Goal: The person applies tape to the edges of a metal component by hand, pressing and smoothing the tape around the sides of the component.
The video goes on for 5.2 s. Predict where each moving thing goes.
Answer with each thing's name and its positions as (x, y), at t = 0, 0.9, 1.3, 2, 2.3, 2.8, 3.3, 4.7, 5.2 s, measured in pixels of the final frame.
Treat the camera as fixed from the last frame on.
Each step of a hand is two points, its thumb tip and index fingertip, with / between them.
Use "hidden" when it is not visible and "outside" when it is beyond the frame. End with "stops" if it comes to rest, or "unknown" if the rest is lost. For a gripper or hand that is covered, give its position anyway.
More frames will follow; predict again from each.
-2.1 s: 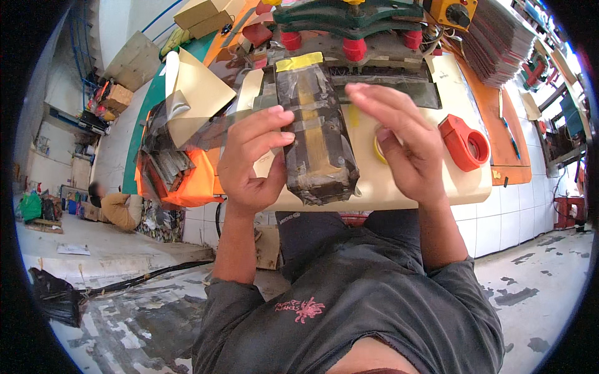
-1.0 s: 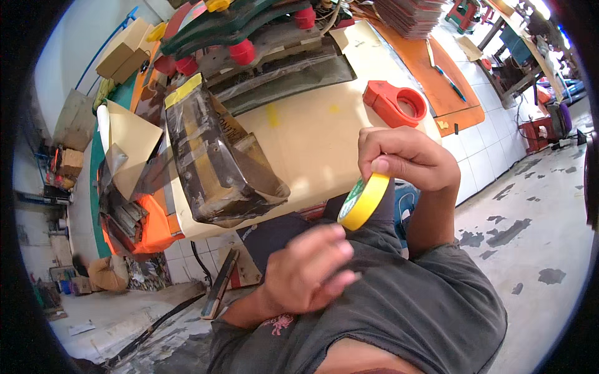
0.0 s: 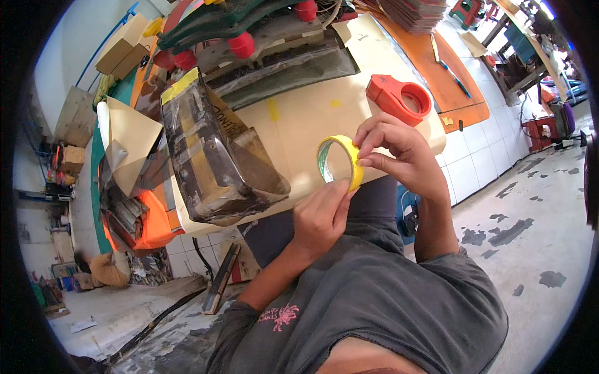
yellow tape roll: (340, 164) (338, 145) (337, 143) (331, 146) (332, 145) (343, 148) (325, 144) stops
short strip of yellow tape: hidden hidden (377, 165) (374, 163) (376, 164) (416, 131) (362, 140) (311, 168) (322, 183)
left hand: (349, 194)/(348, 182) (348, 167)/(342, 157) (353, 166)/(348, 157) (352, 165)/(346, 156) (352, 165)/(345, 154) (357, 170)/(354, 160) (353, 176)/(353, 159) (189, 171)/(192, 160) (187, 193)/(207, 138)
right hand: (363, 165)/(366, 156) (361, 163)/(376, 135) (361, 161)/(362, 132) (360, 159)/(360, 148) (363, 158)/(360, 147) (394, 121)/(395, 119) (330, 141)/(334, 125) (272, 176)/(277, 162) (285, 176)/(269, 170)

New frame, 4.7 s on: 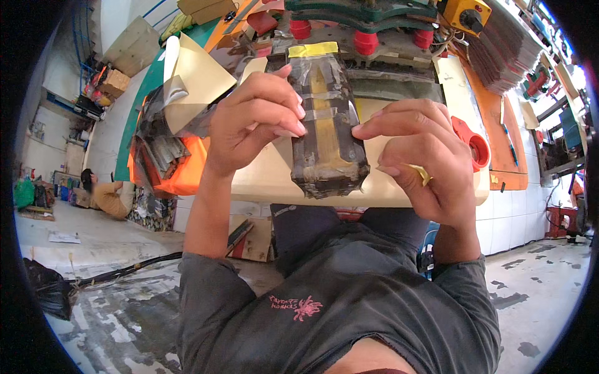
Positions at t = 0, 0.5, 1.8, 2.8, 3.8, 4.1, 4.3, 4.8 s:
short strip of yellow tape: (421, 174) (422, 190) (311, 150) (317, 143) (321, 142) stops
left hand: (291, 131)/(297, 123) (288, 151)/(324, 109) (310, 123)/(339, 91) (309, 122)/(339, 86) (303, 120)/(334, 90) (302, 125)/(332, 110) (304, 124)/(331, 109) (304, 122)/(336, 112)
right hand: (383, 169)/(395, 158) (389, 173)/(384, 162) (316, 136)/(305, 86) (318, 123)/(336, 93) (324, 124)/(340, 83) (329, 125)/(338, 85) (334, 125)/(340, 87) (348, 130)/(353, 101)

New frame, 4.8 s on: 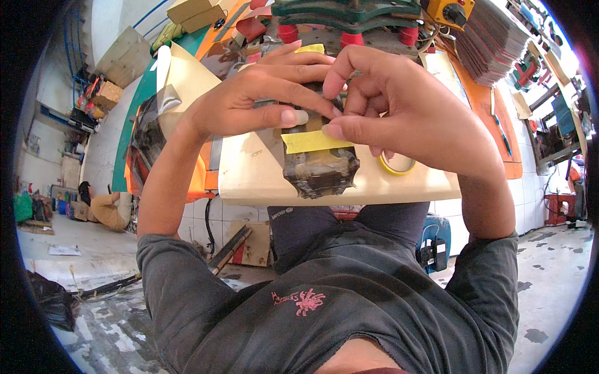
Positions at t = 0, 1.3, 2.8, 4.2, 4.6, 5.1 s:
dark metal component wrapped in tinted film: (315, 123) (315, 124) (314, 123) (300, 122) (275, 139) (284, 202)
short strip of yellow tape: (316, 141) (318, 141) (316, 140) (302, 145) (262, 169) hidden
left hand: (295, 123)/(326, 112) (300, 127)/(329, 105) (298, 117)/(330, 109) (260, 204)/(269, 164) (293, 216)/(281, 198) (263, 233)/(250, 191)
right hand: (337, 128)/(341, 100) (368, 161)/(324, 133) (388, 153)/(329, 144) (333, 195)/(346, 186) (327, 212)/(329, 197) (312, 236)/(323, 216)

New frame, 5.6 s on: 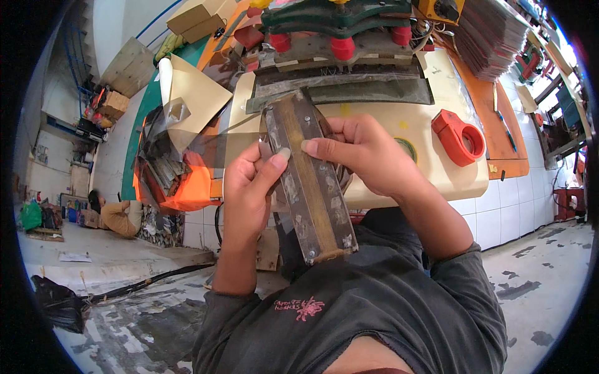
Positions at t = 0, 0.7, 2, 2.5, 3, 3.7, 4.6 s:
dark metal component wrapped in tinted film: (307, 176) (305, 162) (258, 149) (260, 142) (262, 140) stops
left hand: (280, 154)/(288, 143) (272, 141)/(278, 138) (215, 133)/(219, 123) (216, 128)/(224, 119) (286, 203)/(266, 172) (292, 199)/(288, 193) (285, 189)/(283, 166)
right hand: (308, 146)/(299, 146) (338, 158)/(328, 171) (303, 157)/(297, 144) (304, 149)/(308, 145) (310, 140)/(315, 142) (310, 140)/(320, 142) (312, 141)/(314, 142)

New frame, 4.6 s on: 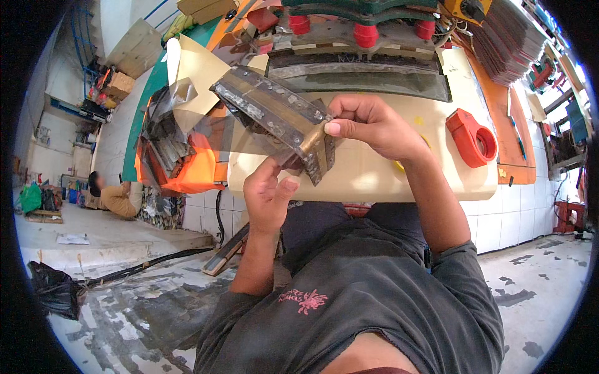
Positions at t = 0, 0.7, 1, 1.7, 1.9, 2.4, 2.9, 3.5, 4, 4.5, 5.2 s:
left hand: (296, 177)/(294, 153) (292, 161)/(289, 155) (300, 169)/(292, 161) (294, 179)/(296, 168) (301, 176)/(301, 162) (309, 168)/(297, 171) (305, 167)/(297, 162) (304, 167)/(298, 170) (300, 171)/(293, 167) (304, 166)/(295, 175) (303, 171)/(292, 180)
right hand: (328, 128)/(330, 130) (328, 131)/(331, 132) (331, 125)/(330, 126) (337, 124)/(337, 121) (339, 120)/(338, 120) (338, 141)/(340, 139) (337, 138)/(333, 133) (336, 141)/(342, 139) (345, 129)/(342, 119) (334, 140)/(337, 139) (336, 147)/(347, 143)

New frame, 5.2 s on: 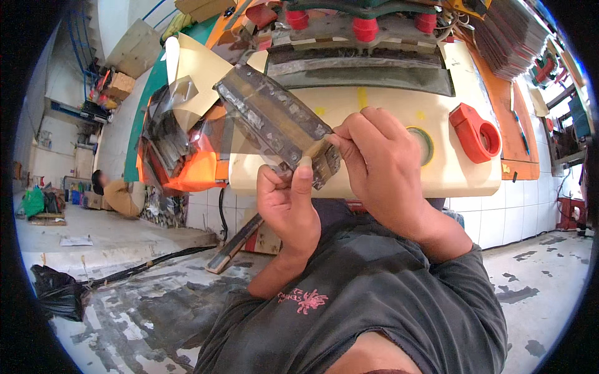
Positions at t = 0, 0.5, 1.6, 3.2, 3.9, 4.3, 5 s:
left hand: (304, 168)/(294, 177) (312, 162)/(300, 172) (300, 166)/(293, 164) (288, 176)/(285, 172) (288, 173)/(284, 180) (283, 171)/(275, 193) (286, 168)/(279, 183)
right hand: (338, 144)/(349, 139) (344, 153)/(346, 135) (367, 154)/(359, 135) (321, 146)/(329, 148) (311, 159)/(330, 151) (312, 157)/(337, 150) (305, 162)/(330, 151)

